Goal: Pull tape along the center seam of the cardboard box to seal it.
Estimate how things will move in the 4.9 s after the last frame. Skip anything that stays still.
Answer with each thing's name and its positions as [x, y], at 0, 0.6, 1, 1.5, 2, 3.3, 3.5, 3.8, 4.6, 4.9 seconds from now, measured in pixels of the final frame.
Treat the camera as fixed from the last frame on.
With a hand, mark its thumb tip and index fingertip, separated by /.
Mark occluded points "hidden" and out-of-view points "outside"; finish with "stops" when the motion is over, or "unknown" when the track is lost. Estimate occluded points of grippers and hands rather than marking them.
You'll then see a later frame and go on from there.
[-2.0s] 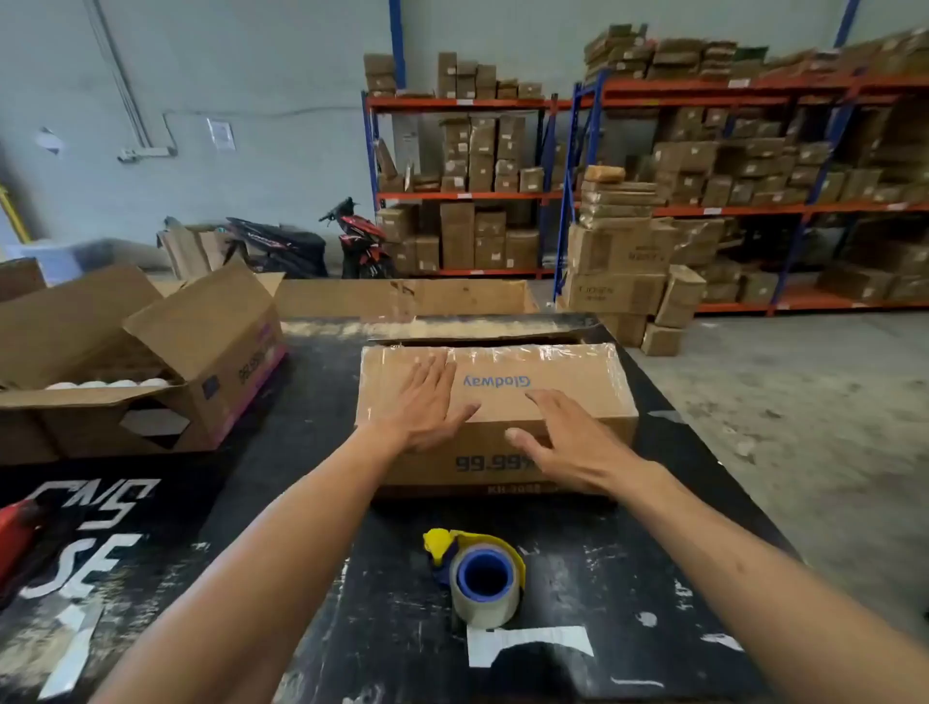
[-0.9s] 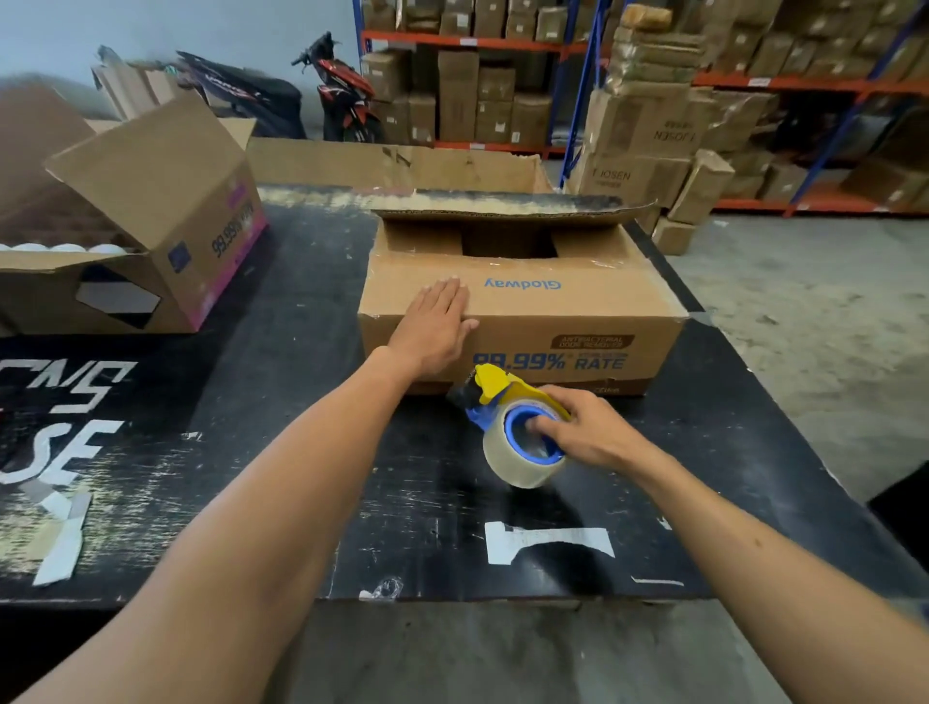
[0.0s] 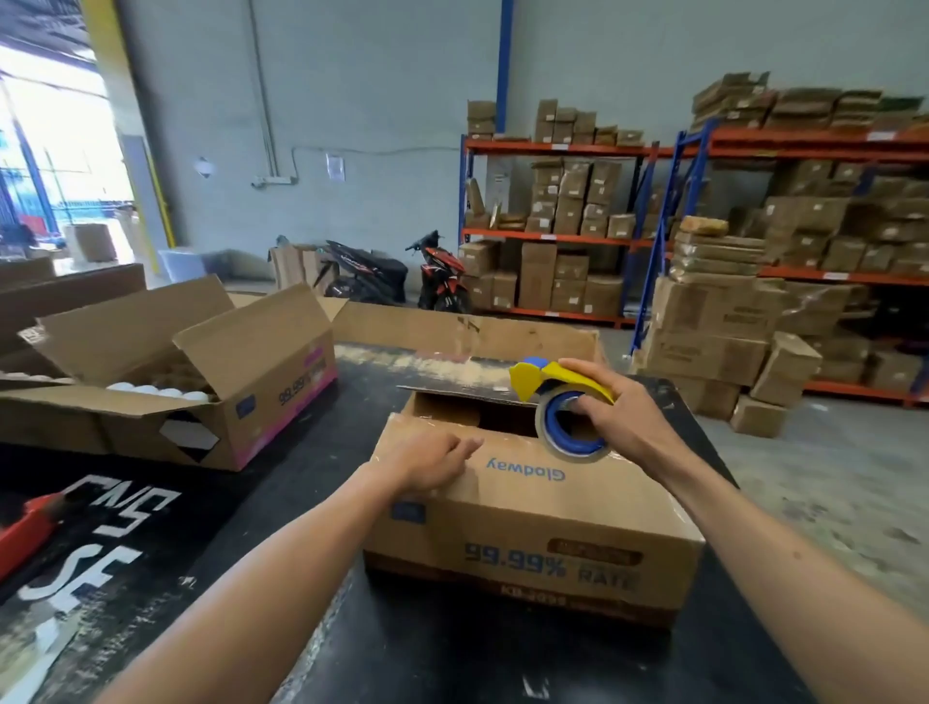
brown Glodway cardboard box: [530, 501] [527, 494] [527, 494] [527, 494] [527, 494] [517, 486] [518, 488] [516, 486] [523, 493] [522, 495]
yellow and blue tape dispenser: [566, 406] [521, 367] [496, 361] [506, 340] [487, 389] [457, 399] [456, 400] [455, 400] [504, 404] [510, 412]
left hand: [481, 434]/[464, 463] [470, 357]/[480, 377] [445, 374]/[453, 374] [421, 350]/[429, 355] [409, 406]/[417, 406] [379, 422]/[369, 439] [383, 422]/[366, 444] [414, 420]/[412, 399] [423, 437]/[420, 412] [438, 435]/[434, 409]
right hand: [572, 400]/[557, 358] [534, 378]/[522, 336] [512, 378]/[500, 339] [513, 360]/[509, 327] [491, 406]/[487, 378] [462, 411]/[454, 388] [462, 411]/[453, 388] [461, 412]/[452, 389] [509, 413]/[499, 397] [505, 421]/[496, 405]

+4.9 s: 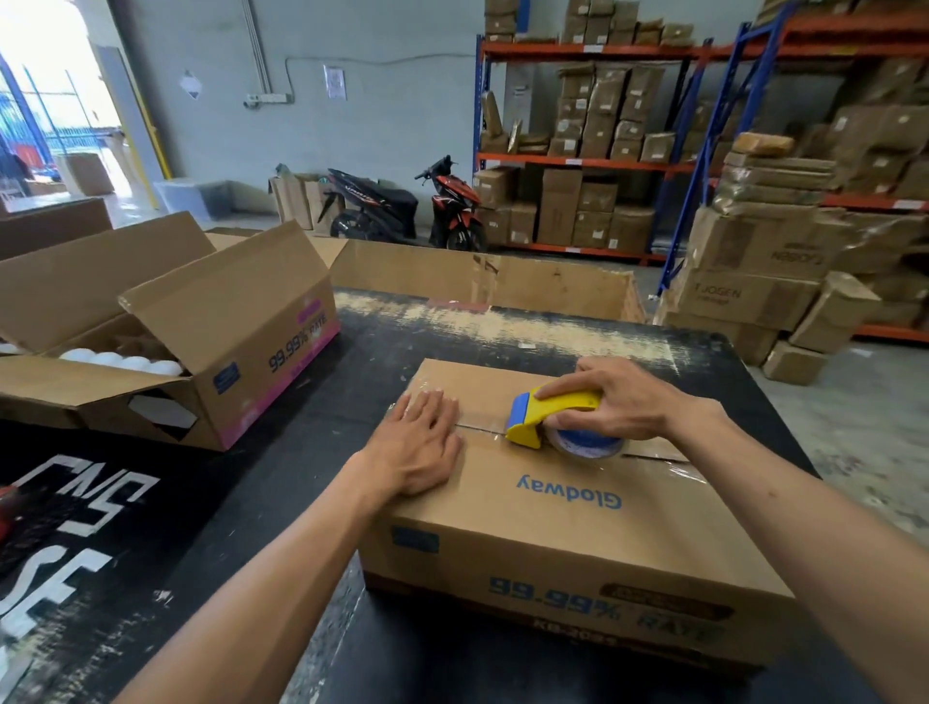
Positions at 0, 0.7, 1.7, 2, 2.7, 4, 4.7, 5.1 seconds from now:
yellow and blue tape dispenser: [566, 420] [566, 421] [652, 434] [649, 437] [649, 435] [742, 455] [859, 481] [861, 479]
left hand: [460, 429]/[454, 391] [482, 439]/[485, 405] [495, 444]/[499, 410] [537, 459]/[536, 419] [583, 468]/[571, 422] [623, 478]/[624, 438] [640, 480]/[631, 437] [730, 495]/[723, 454]
right hand: [550, 417]/[536, 391] [546, 408]/[534, 392] [641, 430]/[616, 410] [627, 430]/[612, 409] [628, 428]/[612, 407] [718, 447]/[690, 428] [838, 477]/[802, 450] [839, 476]/[804, 448]

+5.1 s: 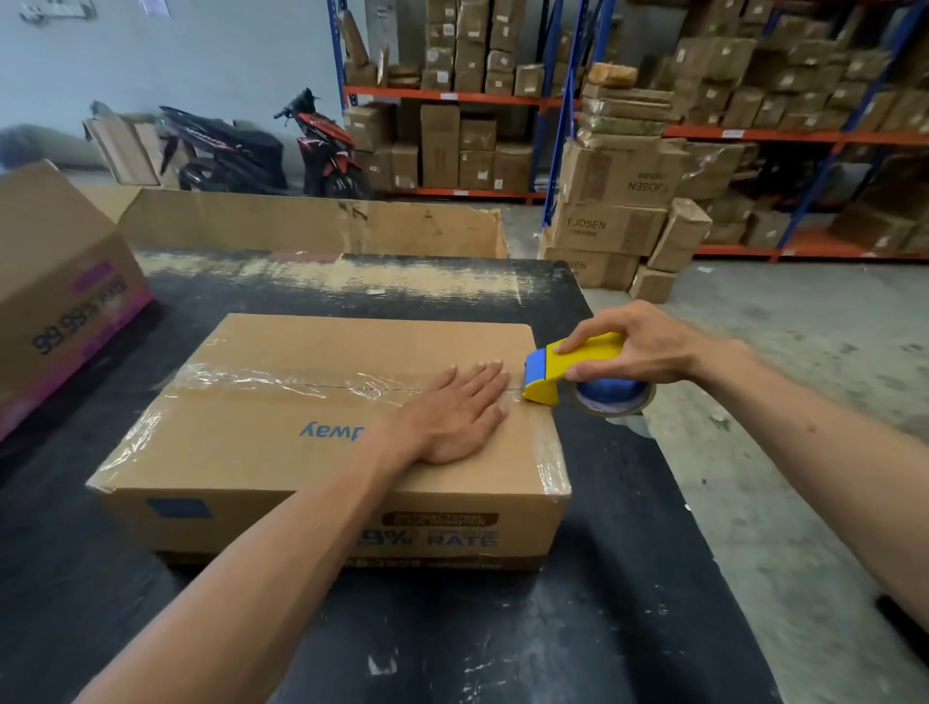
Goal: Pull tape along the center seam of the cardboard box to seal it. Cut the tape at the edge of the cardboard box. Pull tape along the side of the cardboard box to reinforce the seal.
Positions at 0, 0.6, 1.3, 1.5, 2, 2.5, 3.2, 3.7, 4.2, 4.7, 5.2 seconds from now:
brown Glodway cardboard box: [345, 435] [319, 435] [319, 435] [319, 435] [318, 435] [321, 439] [330, 435] stops
yellow and blue tape dispenser: [591, 372] [607, 395] [619, 401] [605, 400] [610, 408] [652, 387] [557, 335] [501, 324] [486, 321] [527, 371] [552, 383]
left hand: [503, 405]/[507, 369] [487, 408]/[494, 372] [543, 439]/[536, 378] [543, 438]/[535, 379] [545, 437]/[547, 387] [547, 428]/[538, 412] [464, 257]/[497, 301] [447, 280]/[457, 286] [447, 290]/[452, 286] [492, 312]/[508, 312] [533, 316]/[537, 319]
right hand: [569, 372]/[556, 352] [588, 396]/[573, 369] [598, 401]/[580, 376] [583, 410]/[569, 381] [583, 419]/[574, 389] [625, 389]/[620, 359] [545, 348]/[555, 290] [492, 346]/[511, 282] [473, 340]/[501, 280] [515, 343]/[547, 314] [541, 347]/[570, 341]

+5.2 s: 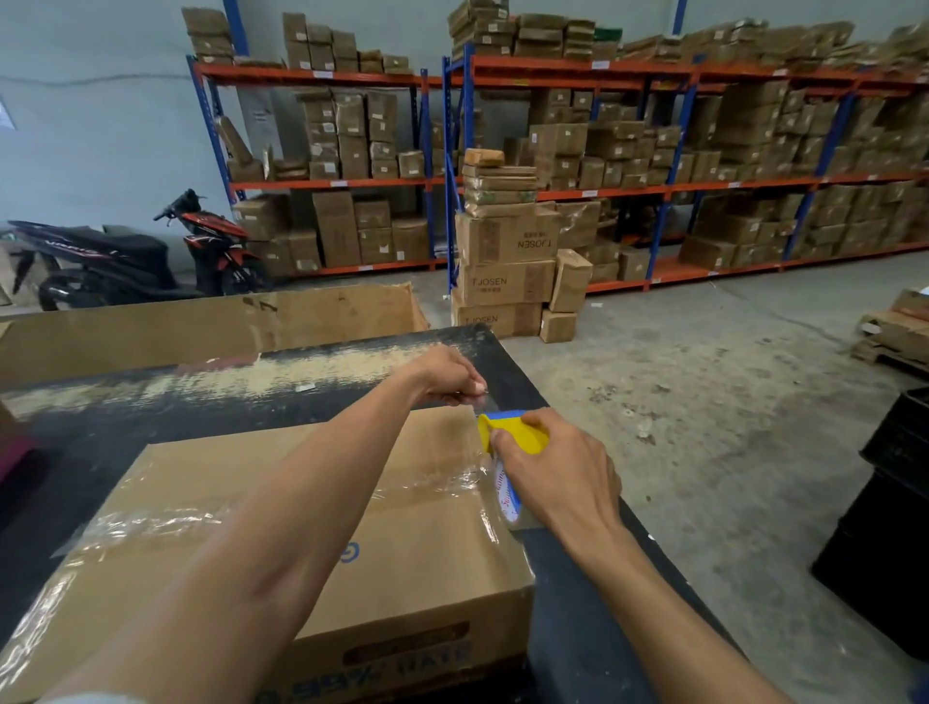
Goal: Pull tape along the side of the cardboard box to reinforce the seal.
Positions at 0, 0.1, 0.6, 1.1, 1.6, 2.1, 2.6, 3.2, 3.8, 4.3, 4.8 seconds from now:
yellow and blue tape dispenser: [515, 457] [509, 460] [500, 450] [497, 450] [500, 457] [517, 505] [517, 481] [537, 526] [535, 524] [545, 563] [543, 565]
left hand: [477, 391]/[482, 393] [478, 395]/[480, 395] [474, 407]/[476, 402] [469, 423]/[485, 413] [468, 424]/[485, 414] [469, 427]/[491, 417] [487, 420]/[481, 431] [489, 430]/[499, 424] [502, 463]/[505, 468] [497, 466]/[508, 462] [493, 485]/[516, 477]
right hand: [499, 427]/[521, 413] [497, 424]/[517, 416] [490, 409]/[509, 405] [483, 411]/[502, 409] [480, 411]/[501, 419] [502, 445]/[522, 459] [497, 431]/[516, 450] [522, 470]/[538, 482] [517, 467]/[535, 492] [532, 516]/[549, 515] [531, 514]/[548, 516]

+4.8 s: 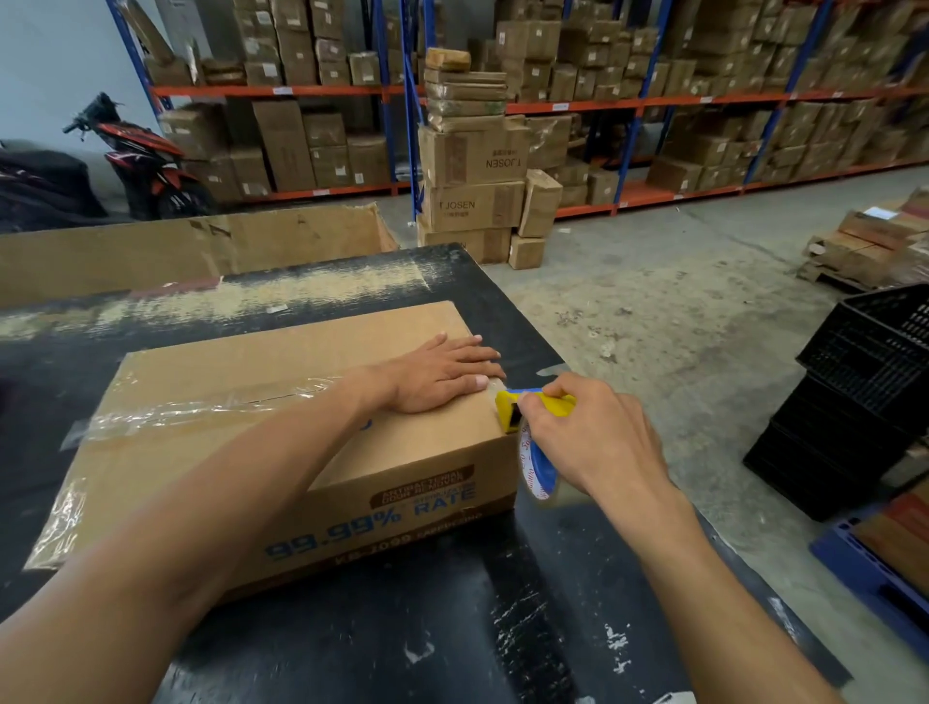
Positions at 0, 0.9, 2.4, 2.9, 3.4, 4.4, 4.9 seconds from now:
brown Glodway cardboard box: [290, 440] [295, 444] [277, 495] [289, 519] [283, 479] [331, 479] [329, 483]
yellow and blue tape dispenser: [537, 434] [536, 449] [605, 421] [473, 395] [431, 403] [474, 432] [456, 468]
left hand: [484, 377]/[503, 373] [518, 389]/[500, 387] [534, 378]/[522, 389] [361, 488]/[352, 403] [407, 404]/[364, 369] [388, 499]/[342, 431] [371, 562]/[341, 446]
right hand: [527, 390]/[540, 395] [522, 431]/[543, 430] [580, 400]/[595, 388] [438, 353]/[455, 348] [392, 353]/[402, 361] [436, 373]/[436, 382] [420, 408]/[419, 413]

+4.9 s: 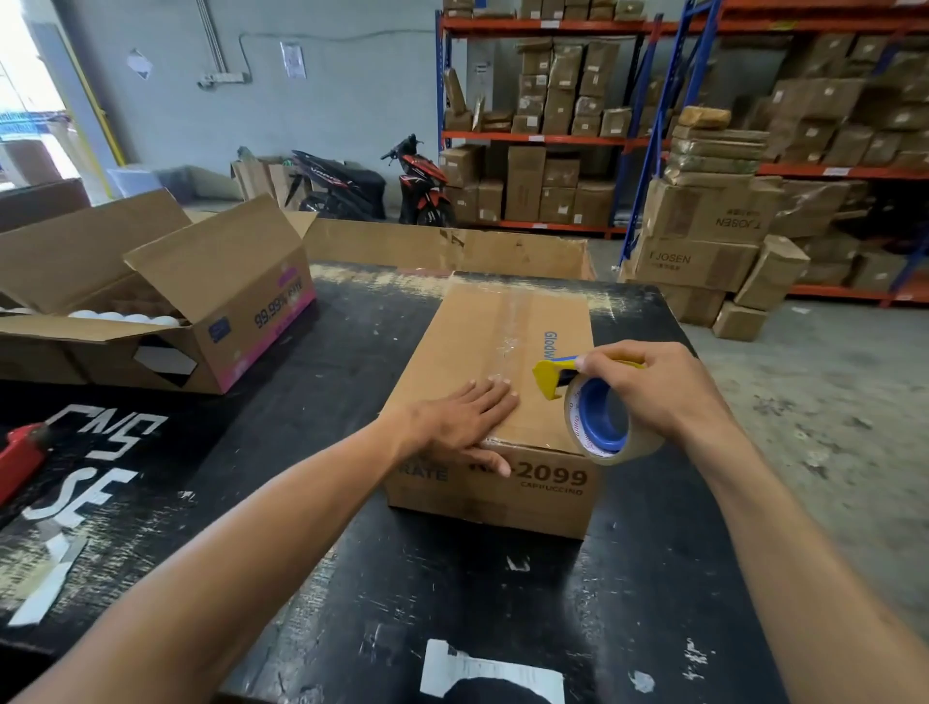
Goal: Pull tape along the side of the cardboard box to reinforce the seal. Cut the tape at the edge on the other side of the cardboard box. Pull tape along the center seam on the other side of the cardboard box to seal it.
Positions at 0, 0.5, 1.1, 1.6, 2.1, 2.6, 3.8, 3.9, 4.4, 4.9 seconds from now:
yellow and blue tape dispenser: [595, 406] [579, 407] [548, 393] [491, 399] [507, 412] [504, 420] [507, 419] [507, 419] [551, 419] [552, 420]
left hand: [510, 466]/[513, 388] [491, 408]/[496, 377] [494, 353]/[504, 364] [447, 371]/[450, 384] [378, 391]/[388, 404] [375, 412]/[381, 418] [408, 430]/[430, 404] [412, 428]/[429, 406] [420, 429]/[435, 410] [482, 429]/[491, 391]
right hand: [584, 355]/[581, 362] [563, 411]/[569, 365] [544, 428]/[546, 365] [482, 428]/[477, 369] [499, 444]/[491, 388] [505, 455]/[485, 405] [506, 451]/[484, 401] [503, 451]/[482, 403] [547, 456]/[527, 412] [551, 451]/[525, 406]

